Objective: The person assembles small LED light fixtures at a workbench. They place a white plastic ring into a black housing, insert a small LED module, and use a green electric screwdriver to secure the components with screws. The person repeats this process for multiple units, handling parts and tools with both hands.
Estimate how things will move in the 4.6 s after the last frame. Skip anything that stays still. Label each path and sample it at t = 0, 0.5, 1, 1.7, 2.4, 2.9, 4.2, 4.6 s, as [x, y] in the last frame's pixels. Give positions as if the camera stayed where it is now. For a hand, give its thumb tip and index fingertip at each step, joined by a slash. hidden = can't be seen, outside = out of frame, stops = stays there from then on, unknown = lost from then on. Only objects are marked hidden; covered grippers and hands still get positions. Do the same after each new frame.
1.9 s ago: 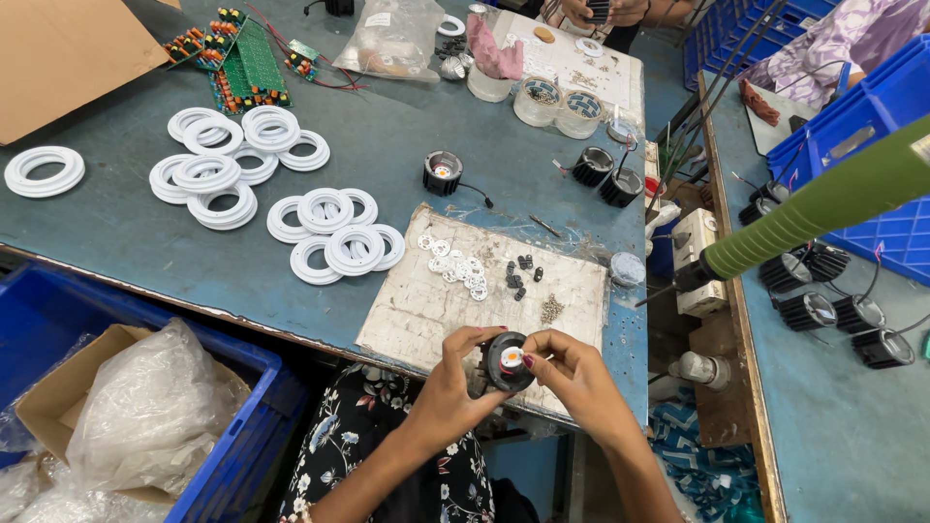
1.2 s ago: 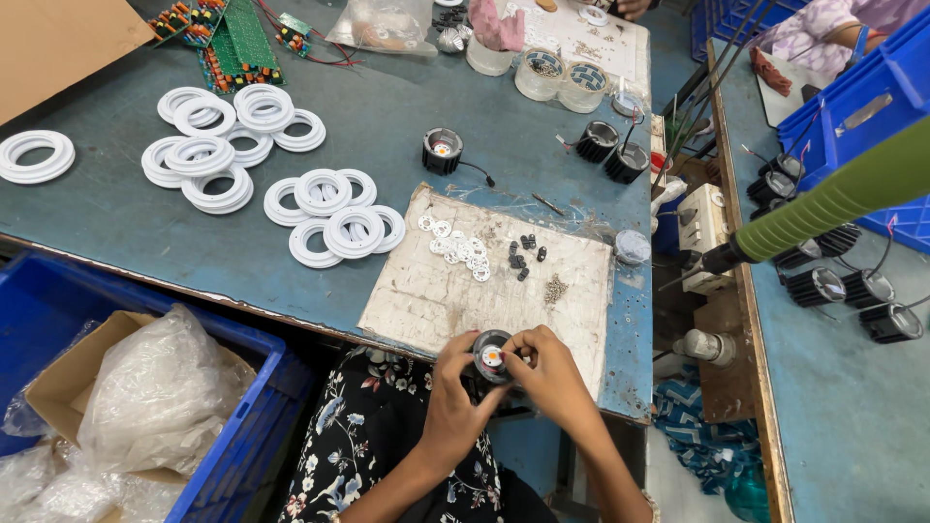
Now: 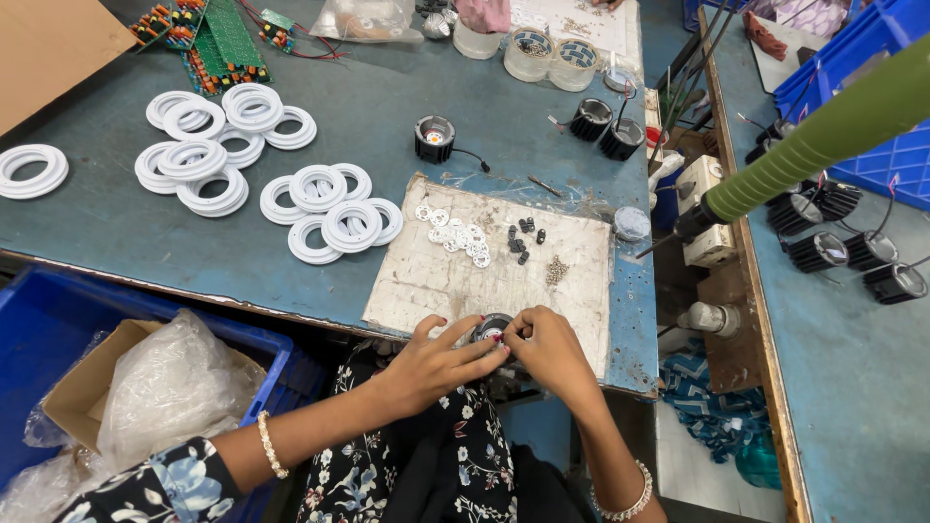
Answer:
black finned LED housing with cable: [494, 333] [495, 341] [503, 350] [503, 346] [500, 353] [497, 348] stops
left hand: [468, 368]/[505, 354] [472, 371]/[496, 342] [474, 377]/[494, 346] [463, 370]/[488, 360] [466, 375]/[485, 370] [469, 373]/[488, 361] stops
right hand: [508, 336]/[512, 338] [516, 338]/[519, 335] [497, 381]/[503, 321] [494, 377]/[497, 321] [496, 383]/[491, 328] [564, 298]/[566, 289] [621, 245]/[620, 249] [627, 238]/[635, 246]

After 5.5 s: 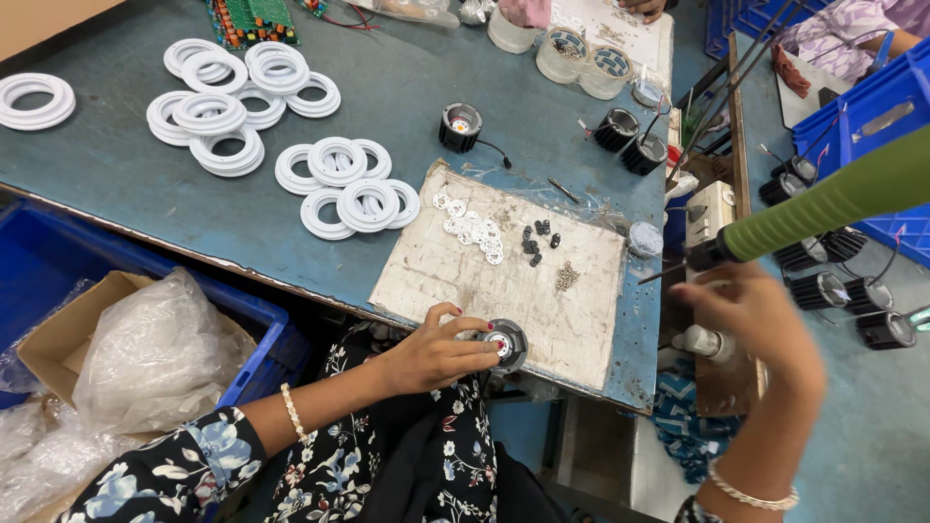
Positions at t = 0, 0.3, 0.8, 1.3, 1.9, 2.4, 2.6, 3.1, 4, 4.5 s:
black finned LED housing with cable: [504, 346] [505, 347] [502, 346] [500, 347] [503, 345] [503, 345] [502, 344] [502, 344] [512, 317] [515, 318]
green electric screwdriver: [840, 200] [843, 200] [837, 211] [734, 333] [703, 328] [687, 341] [682, 336] [776, 284] [786, 244] [778, 266]
small white LED holder ring: [500, 344] [501, 345] [498, 345] [497, 345] [498, 344] [499, 343] [496, 343] [498, 344] [509, 315] [514, 316]
left hand: [471, 371]/[497, 360] [474, 372]/[495, 360] [472, 372]/[497, 358] [468, 368]/[498, 362] [471, 370]/[498, 362] [472, 367]/[499, 360] [474, 368]/[497, 359] [483, 378]/[502, 358] [528, 331]/[529, 299] [579, 284]/[580, 270]
right hand: [680, 294]/[695, 251] [887, 240]/[885, 184] outside/[811, 211] [759, 398]/[668, 297] [709, 381]/[634, 298] [688, 396]/[622, 303] [688, 389]/[618, 303] [834, 351]/[729, 271] [819, 283]/[734, 237] [828, 298]/[738, 256]

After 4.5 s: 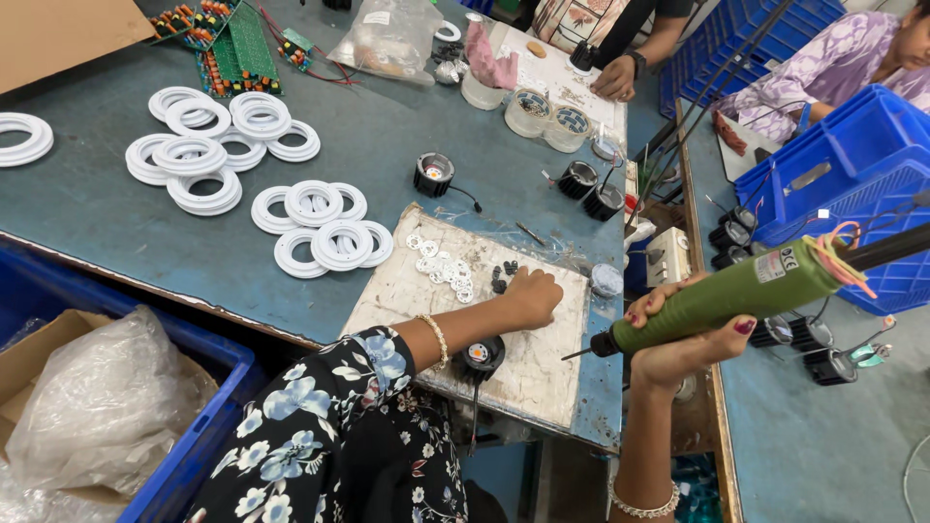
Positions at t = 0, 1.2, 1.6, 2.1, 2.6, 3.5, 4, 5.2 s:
black finned LED housing with cable: [481, 354] [481, 354] [481, 354] [481, 354] [481, 379] [485, 382] stops
green electric screwdriver: [719, 301] [773, 380] [736, 407] [738, 390] [739, 385] [670, 348] [668, 341] [683, 247]
small white LED holder ring: [478, 352] [478, 352] [478, 352] [478, 352] [480, 376] [483, 380] stops
left hand: [547, 317]/[548, 304] [506, 430]/[495, 417] [504, 435]/[486, 420] [473, 397]/[453, 287] [485, 421]/[484, 351] [470, 423]/[477, 381] [472, 423]/[473, 380] [475, 416]/[484, 377]
right hand: [759, 331]/[684, 292] [850, 440]/[709, 364] [849, 461]/[688, 370] [855, 455]/[702, 376] [850, 450]/[712, 381] [798, 430]/[681, 358] [799, 419]/[675, 352] [496, 419]/[492, 387]

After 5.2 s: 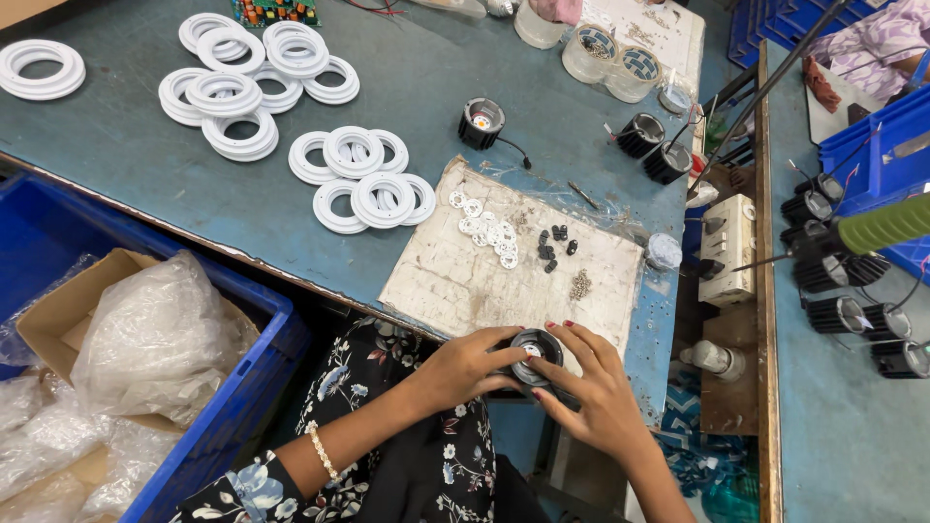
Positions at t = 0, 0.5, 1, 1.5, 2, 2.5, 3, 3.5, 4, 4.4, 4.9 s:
green electric screwdriver: [883, 227] [883, 227] [883, 227] [883, 227] [883, 227] [883, 227] [883, 227] [883, 227] [879, 225] [813, 289] [581, 330]
right hand: [537, 394]/[534, 361] [539, 390]/[539, 357] [539, 391]/[535, 356] [539, 386]/[545, 347] [539, 387]/[540, 355] [538, 392]/[537, 363] [538, 393]/[536, 365] [558, 396]/[558, 369] outside outside/[856, 253] [825, 491]/[681, 360]

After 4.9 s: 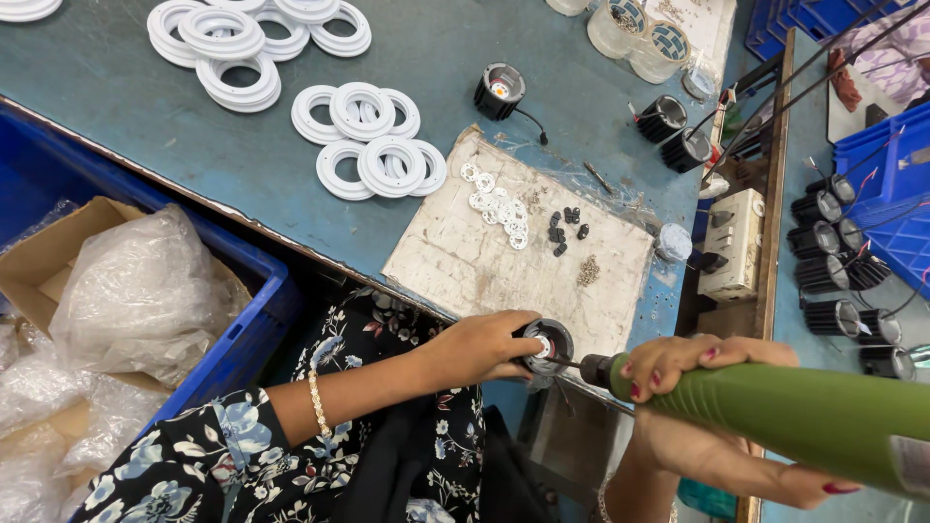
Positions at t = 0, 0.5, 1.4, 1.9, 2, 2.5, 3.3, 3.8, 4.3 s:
right hand: [852, 520]/[703, 368] [792, 475]/[704, 341] [770, 481]/[675, 350] [786, 465]/[680, 339] [782, 469]/[679, 340] [772, 454]/[676, 327] [753, 451]/[660, 330] [763, 442]/[668, 324] [772, 440]/[672, 330]

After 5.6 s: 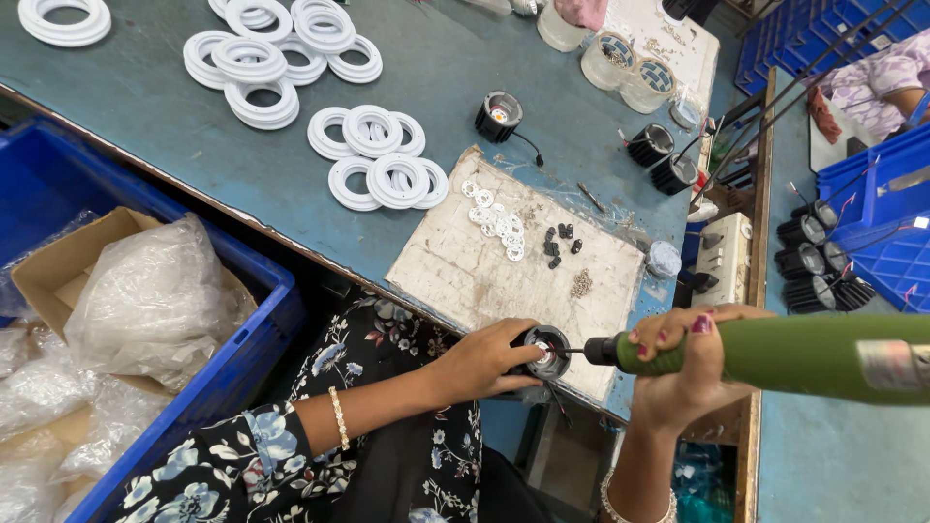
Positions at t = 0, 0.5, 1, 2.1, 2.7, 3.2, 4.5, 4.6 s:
black finned LED housing with cable: [543, 353] [546, 351] [543, 349] [539, 353] [557, 334] [549, 331] stops
green electric screwdriver: [777, 353] [747, 318] [721, 312] outside outside stops
left hand: [534, 388]/[538, 356] [534, 386]/[540, 354] [534, 384]/[540, 351] [535, 385]/[534, 325] [562, 365]/[574, 306] [549, 363]/[555, 304] [520, 343]/[555, 292] [533, 351]/[552, 287]
right hand: [702, 323]/[719, 318] [680, 300]/[690, 304] [653, 303]/[682, 312] [803, 339]/[929, 354] [558, 356]/[541, 360] [568, 374]/[580, 341] [582, 342]/[577, 335] [584, 339]/[579, 333]

